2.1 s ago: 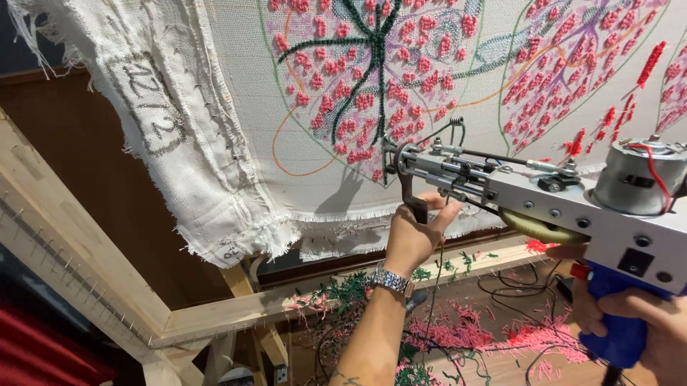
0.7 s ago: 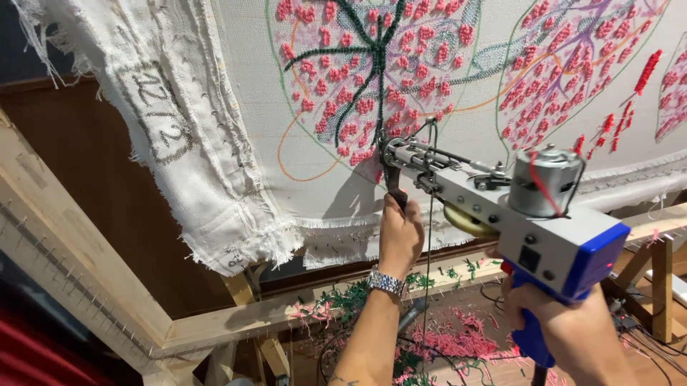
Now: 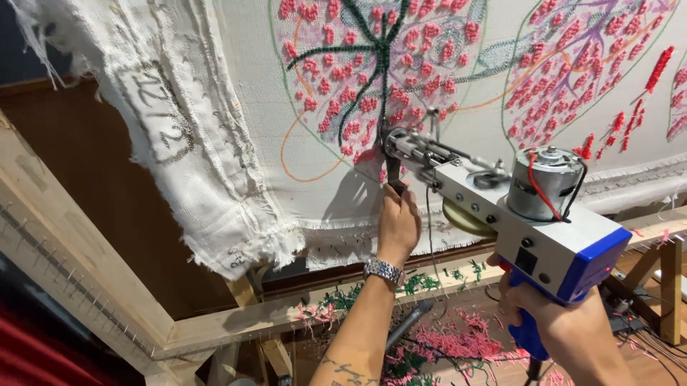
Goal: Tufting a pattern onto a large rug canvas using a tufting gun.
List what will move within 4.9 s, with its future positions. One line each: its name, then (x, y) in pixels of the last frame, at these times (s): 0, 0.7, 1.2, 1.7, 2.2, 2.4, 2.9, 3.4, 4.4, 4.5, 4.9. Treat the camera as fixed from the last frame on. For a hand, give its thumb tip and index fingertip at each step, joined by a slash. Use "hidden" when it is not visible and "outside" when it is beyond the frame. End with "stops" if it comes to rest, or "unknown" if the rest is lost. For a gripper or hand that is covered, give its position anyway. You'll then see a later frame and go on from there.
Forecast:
silver and blue tufting gun: (510, 214) (600, 193) (623, 194) (605, 199) (631, 212) (644, 210) (655, 231) (611, 228) (550, 217) (553, 218) (543, 220)
left hand: (403, 187)/(406, 190) (469, 195)/(479, 200) (475, 191)/(479, 196) (456, 217)/(464, 226) (479, 205)/(486, 212) (490, 205)/(496, 209) (522, 210)/(495, 236) (502, 209)/(500, 216) (440, 192)/(422, 199) (436, 186)/(418, 192) (433, 187)/(418, 194)
right hand: (513, 298)/(508, 264) (639, 298)/(594, 248) (658, 304)/(607, 253) (652, 300)/(609, 258) (659, 287)/(638, 269) (668, 278)/(644, 265) (664, 311)/(645, 302) (621, 317)/(613, 291) (545, 286)/(550, 281) (546, 288)/(550, 279) (546, 290)/(542, 271)

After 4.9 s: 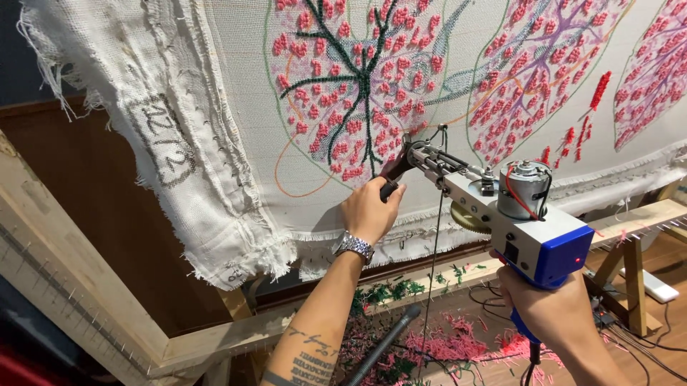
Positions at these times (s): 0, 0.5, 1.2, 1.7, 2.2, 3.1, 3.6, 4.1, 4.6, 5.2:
silver and blue tufting gun: (498, 212) (503, 210) (504, 204) (501, 196) (499, 197) (496, 188) (487, 183) (489, 184) (491, 184) (502, 182)
left hand: (404, 188)/(392, 195) (404, 184)/(391, 189) (404, 179)/(391, 188) (402, 173)/(389, 181) (402, 172)/(390, 182) (397, 167)/(386, 170) stops
right hand: (502, 273)/(499, 257) (509, 274)/(510, 255) (515, 274)/(523, 256) (515, 264)/(528, 239) (514, 262)/(529, 227) (515, 255)/(523, 227) (521, 252)/(526, 223) (526, 251)/(533, 227) (527, 250)/(536, 226) (533, 249)/(535, 209)

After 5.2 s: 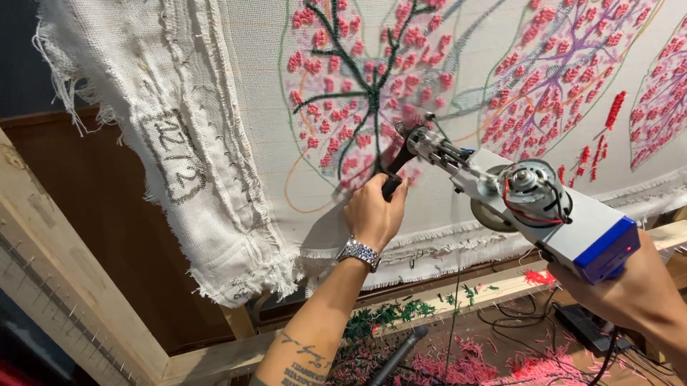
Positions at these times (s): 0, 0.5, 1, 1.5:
silver and blue tufting gun: (515, 197) (507, 191) (498, 184) (494, 179)
left hand: (406, 182)/(395, 187) (399, 176)/(388, 177) (396, 172)/(383, 176) (391, 167)/(377, 170)
right hand: (549, 266)/(550, 225) (583, 244)/(582, 201) unknown

